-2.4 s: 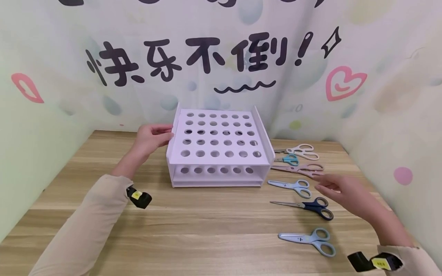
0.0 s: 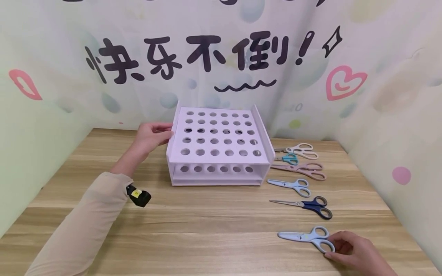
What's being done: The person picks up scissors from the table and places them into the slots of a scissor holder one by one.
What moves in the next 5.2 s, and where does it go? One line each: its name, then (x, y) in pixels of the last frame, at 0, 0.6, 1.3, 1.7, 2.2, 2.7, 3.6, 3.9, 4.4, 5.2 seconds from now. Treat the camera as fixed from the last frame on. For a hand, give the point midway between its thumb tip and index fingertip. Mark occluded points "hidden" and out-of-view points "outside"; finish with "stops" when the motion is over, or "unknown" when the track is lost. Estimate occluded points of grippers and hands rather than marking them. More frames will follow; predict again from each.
light blue scissors with blade cover: (308, 238) (308, 236) (308, 228) (306, 224) (301, 216) (295, 196) (278, 153) (274, 134) (266, 126) (262, 128)
right hand: (324, 247) (326, 246) (328, 229) (328, 225) (319, 215) (312, 194) (296, 146) (292, 125) (281, 112) (273, 118)

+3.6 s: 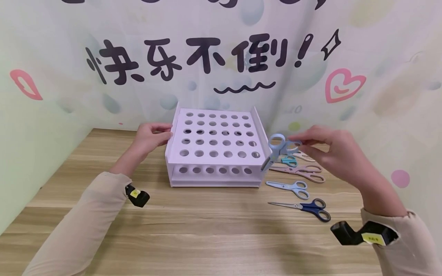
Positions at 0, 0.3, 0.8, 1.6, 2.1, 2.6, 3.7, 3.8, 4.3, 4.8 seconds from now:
light blue scissors with blade cover: (276, 154) (272, 136) (265, 127) (260, 130) (259, 133) (256, 136) (254, 139) stops
right hand: (294, 147) (290, 127) (280, 114) (271, 119) (270, 126) (264, 129) (263, 131) (266, 130) (287, 142) (309, 166)

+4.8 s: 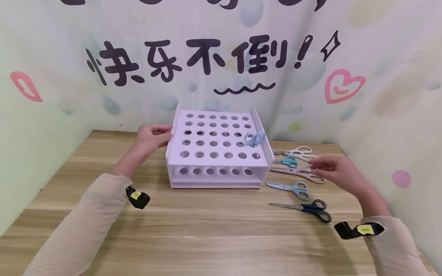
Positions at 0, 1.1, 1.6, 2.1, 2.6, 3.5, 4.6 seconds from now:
navy blue scissors: (303, 208) (303, 208) (303, 208) (304, 207) (305, 208) (308, 203) (310, 193)
right hand: (309, 167) (331, 211) (328, 215) (325, 216) (327, 217) (332, 212) (336, 190)

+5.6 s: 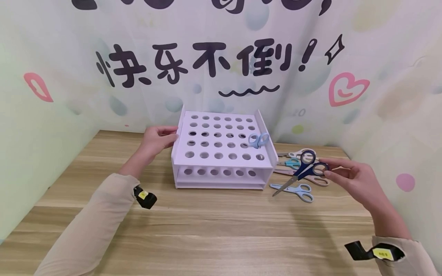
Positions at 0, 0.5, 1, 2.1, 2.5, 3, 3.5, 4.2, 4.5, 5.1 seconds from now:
navy blue scissors: (298, 176) (288, 165) (277, 153) (255, 124) (245, 118) (241, 125) (237, 131) (234, 134) (232, 136) (231, 137)
right hand: (321, 167) (311, 154) (300, 139) (273, 103) (260, 98) (255, 107) (247, 116) (243, 123) (240, 125) (240, 126)

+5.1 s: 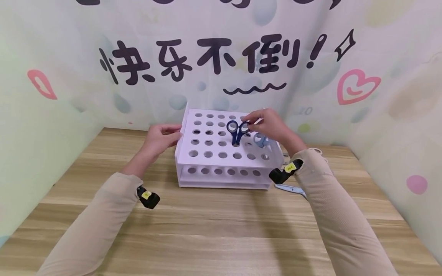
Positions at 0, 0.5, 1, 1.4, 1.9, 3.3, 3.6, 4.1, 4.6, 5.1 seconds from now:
right hand: (245, 125) (256, 121) (288, 131) (307, 159) (318, 181) (315, 197) (314, 197) (314, 199) (317, 198) (320, 193)

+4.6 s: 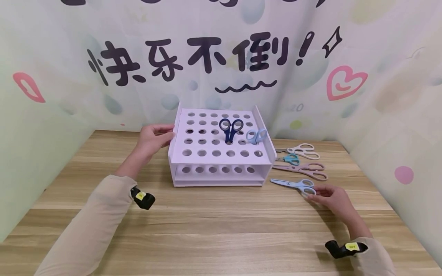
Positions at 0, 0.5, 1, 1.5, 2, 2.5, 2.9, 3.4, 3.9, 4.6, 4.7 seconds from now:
light blue scissors with blade cover: (296, 185) (298, 182) (297, 175) (290, 169) (287, 162) (284, 157) (267, 151) (244, 143) (222, 131) (206, 121) (205, 123)
right hand: (309, 192) (312, 187) (312, 177) (305, 166) (301, 156) (298, 148) (281, 140) (257, 129) (234, 117) (215, 108) (215, 109)

